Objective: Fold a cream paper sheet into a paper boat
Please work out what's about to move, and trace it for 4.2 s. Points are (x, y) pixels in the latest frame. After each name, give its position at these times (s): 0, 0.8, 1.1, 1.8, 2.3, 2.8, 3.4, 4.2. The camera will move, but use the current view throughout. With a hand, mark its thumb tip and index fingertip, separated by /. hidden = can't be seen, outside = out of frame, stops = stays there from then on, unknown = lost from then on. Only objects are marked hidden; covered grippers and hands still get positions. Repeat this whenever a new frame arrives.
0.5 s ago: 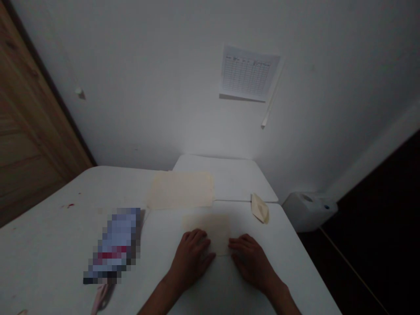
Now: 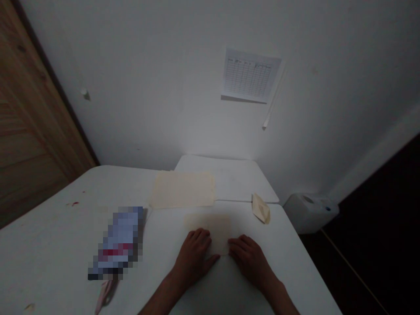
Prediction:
left hand: (216, 256)/(213, 246) (209, 254)/(209, 260) (203, 261)/(207, 265) (206, 250)/(209, 256) (208, 252)/(210, 253) (208, 254)/(214, 247) (209, 252)/(211, 257) (208, 252)/(214, 246)
right hand: (233, 251)/(227, 252) (225, 247)/(224, 246) (230, 247)/(226, 248) (223, 232)/(222, 233) (220, 233)/(219, 223) (219, 231)/(217, 223) stops

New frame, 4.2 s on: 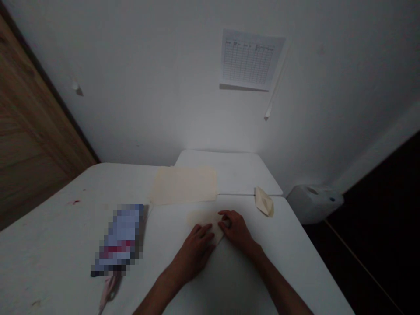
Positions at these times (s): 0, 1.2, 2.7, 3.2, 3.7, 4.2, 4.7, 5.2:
right hand: (222, 224)/(219, 215) (222, 224)/(219, 215) (226, 233)/(219, 231) (225, 253)/(215, 247) (233, 234)/(229, 227) (238, 227)/(236, 219) (226, 236)/(222, 232) (219, 242)/(222, 231)

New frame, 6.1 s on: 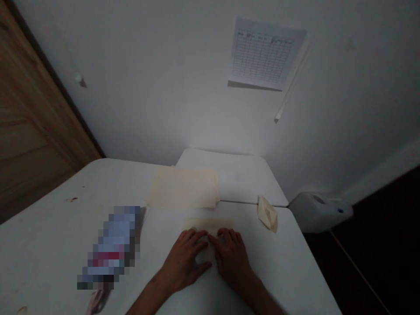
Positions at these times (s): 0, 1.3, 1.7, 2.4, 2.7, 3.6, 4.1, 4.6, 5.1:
left hand: (206, 264)/(210, 247) (207, 260)/(208, 247) (207, 261)/(207, 246) (198, 243)/(201, 242) (198, 245)/(202, 241) (196, 240)/(203, 234) (196, 239)/(198, 229) (197, 236)/(205, 222) (197, 236)/(206, 215)
right hand: (219, 250)/(208, 236) (227, 242)/(229, 231) (221, 246)/(233, 229) (220, 250)/(211, 239) (222, 249)/(214, 237) (212, 240)/(205, 229) (223, 238)/(225, 222) (223, 240)/(220, 219) (223, 242)/(217, 215)

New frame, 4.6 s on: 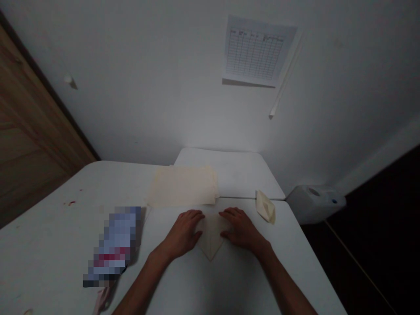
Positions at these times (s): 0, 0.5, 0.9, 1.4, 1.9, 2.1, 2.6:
left hand: (199, 232)/(206, 218) (199, 232)/(206, 211) (200, 231)/(202, 222) (202, 229)/(204, 231) (196, 231)/(200, 234) (196, 233)/(201, 234) (192, 242)/(208, 234)
right hand: (224, 234)/(220, 214) (223, 236)/(217, 210) (224, 231)/(220, 219) (227, 228)/(222, 228) (230, 234)/(223, 230) (223, 235)/(223, 233) (216, 235)/(210, 230)

